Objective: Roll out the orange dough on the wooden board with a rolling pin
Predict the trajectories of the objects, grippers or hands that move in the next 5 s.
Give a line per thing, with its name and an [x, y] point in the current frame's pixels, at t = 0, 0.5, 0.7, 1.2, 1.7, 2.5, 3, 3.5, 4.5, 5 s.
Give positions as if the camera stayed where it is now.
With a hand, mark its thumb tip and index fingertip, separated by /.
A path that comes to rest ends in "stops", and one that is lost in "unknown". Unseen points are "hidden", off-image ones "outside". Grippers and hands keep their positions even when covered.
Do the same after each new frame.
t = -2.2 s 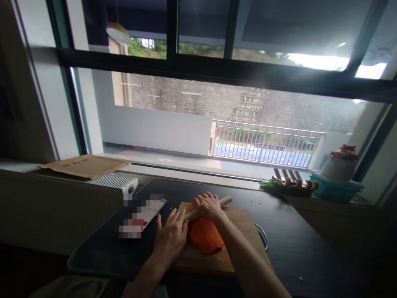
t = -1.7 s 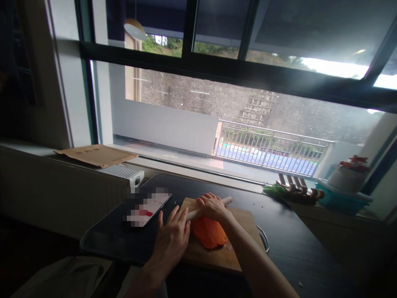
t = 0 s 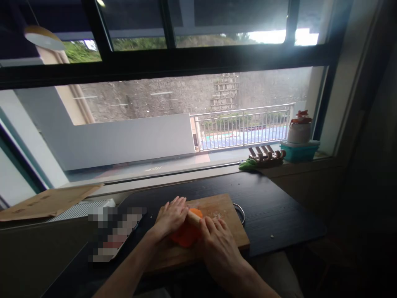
wooden rolling pin: [194, 219] [203, 212] [194, 219] [208, 215] [192, 219] [188, 223] [185, 212] [173, 223] [177, 230] [173, 235]
left hand: [187, 206]/[188, 201] [199, 201]/[203, 199] [186, 211]/[189, 204] [210, 200]/[209, 194] [185, 216]/[189, 206] [169, 231]/[174, 216] [168, 221]/[172, 211] [152, 253]/[157, 239] [164, 262]/[168, 242] [163, 265]/[166, 247]
right hand: [205, 235]/[200, 219] [206, 230]/[206, 213] [193, 246]/[196, 223] [211, 230]/[212, 213] [189, 249]/[193, 224] [185, 236]/[192, 215] [189, 202]/[191, 204] [160, 210]/[168, 211] [163, 223]/[164, 215] [155, 226]/[158, 214]

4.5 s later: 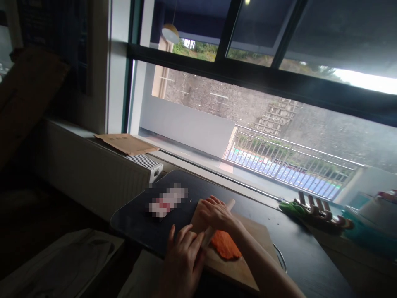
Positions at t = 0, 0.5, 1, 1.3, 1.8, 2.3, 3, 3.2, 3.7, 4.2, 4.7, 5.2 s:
wooden rolling pin: [213, 228] [209, 231] [229, 239] [212, 231] [229, 244] [213, 234] [217, 235] [225, 238] [222, 223] [228, 224] [229, 243] [227, 240]
left hand: [200, 250]/[208, 235] [199, 253]/[205, 238] [226, 270]/[225, 246] [211, 252]/[211, 235] [219, 277]/[223, 254] [201, 265]/[206, 244] [204, 262]/[214, 242] [218, 269]/[224, 243] [203, 231]/[208, 224] [216, 223]/[214, 223] [218, 233]/[218, 220] [220, 231]/[219, 217]
right hand: [201, 213]/[201, 205] [195, 210]/[197, 201] [221, 225]/[218, 212] [195, 210]/[197, 199] [226, 231]/[222, 218] [204, 224]/[203, 213] [205, 219]/[205, 210] [219, 222]/[216, 215] [234, 211]/[231, 218] unknown

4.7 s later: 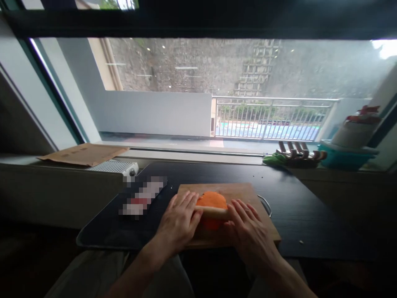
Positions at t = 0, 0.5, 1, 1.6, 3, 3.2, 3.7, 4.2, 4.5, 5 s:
wooden rolling pin: [212, 213] [211, 211] [214, 201] [217, 201] [220, 196] [221, 199] [219, 206] [222, 199] [222, 200] [225, 204]
left hand: [200, 209]/[200, 197] [202, 206]/[201, 193] [207, 188]/[205, 181] [214, 185]/[213, 181] [213, 182]/[213, 187] [212, 183]/[212, 186] [211, 186]/[211, 187] [213, 184]/[213, 188] [214, 183]/[213, 187] [216, 188]/[214, 191]
right hand: [227, 221]/[224, 205] [221, 211]/[222, 199] [223, 200]/[224, 195] [224, 203]/[227, 194] unknown

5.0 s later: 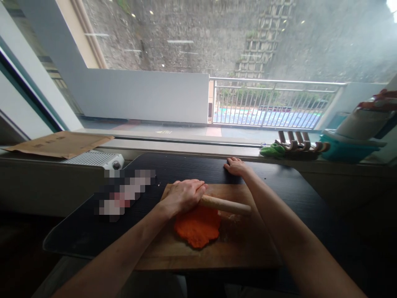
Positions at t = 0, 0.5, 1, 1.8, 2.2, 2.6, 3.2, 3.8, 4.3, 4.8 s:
wooden rolling pin: [215, 203] [212, 203] [208, 204] [218, 198] [218, 196] [218, 188] [218, 197] [215, 202] [218, 189] [217, 190]
left hand: [205, 186]/[204, 188] [205, 187]/[205, 187] [202, 191]/[201, 191] [211, 191]/[211, 185] [210, 190]/[209, 182] [213, 181]/[212, 177] [209, 193]/[209, 186] [210, 196]/[207, 187] [211, 184]/[209, 183] [212, 185]/[210, 184]
right hand: [224, 165]/[227, 162] [219, 180]/[218, 175] [215, 194]/[216, 191] [224, 187]/[226, 187] [226, 188]/[227, 184] [226, 182]/[226, 181] [226, 195]/[227, 189] [225, 194]/[227, 190] [225, 186]/[225, 184] [225, 184]/[225, 185]

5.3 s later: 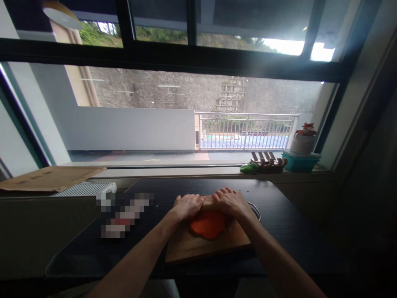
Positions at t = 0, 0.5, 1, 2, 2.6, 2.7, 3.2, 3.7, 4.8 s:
wooden rolling pin: [208, 204] [208, 205] [209, 210] [208, 215] [209, 200] [209, 202] [215, 197] [218, 192] [208, 207]
orange dough: [208, 223] [208, 223] [208, 223] [208, 223] [208, 223] [208, 223] [206, 221] [207, 218] [203, 216]
left hand: [204, 198]/[201, 201] [203, 198]/[201, 202] [202, 205]/[200, 202] [200, 213]/[200, 203] [201, 198]/[204, 194] [199, 203]/[203, 202] [206, 202]/[209, 204] [217, 202]/[211, 203] [194, 193]/[194, 192]
right hand: [215, 197]/[215, 198] [214, 198]/[214, 199] [214, 202]/[215, 199] [216, 213]/[218, 202] [216, 192]/[216, 196] [215, 201]/[215, 204] [222, 196]/[222, 200] [225, 198]/[226, 197] [222, 209]/[222, 209]

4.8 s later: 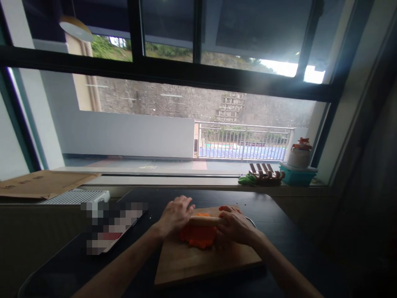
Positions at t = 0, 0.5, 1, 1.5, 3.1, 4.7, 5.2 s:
wooden rolling pin: [205, 221] [203, 227] [204, 216] [203, 213] [203, 212] [201, 211] [202, 220]
left hand: [191, 205]/[191, 204] [192, 222]/[193, 213] [196, 209]/[195, 208] [191, 210]/[193, 208] [195, 202]/[193, 202] [195, 200]/[192, 202] [193, 212]/[192, 206]
right hand: [219, 224]/[219, 223] [218, 226]/[218, 218] [216, 210]/[216, 212] [213, 203]/[218, 206] unknown

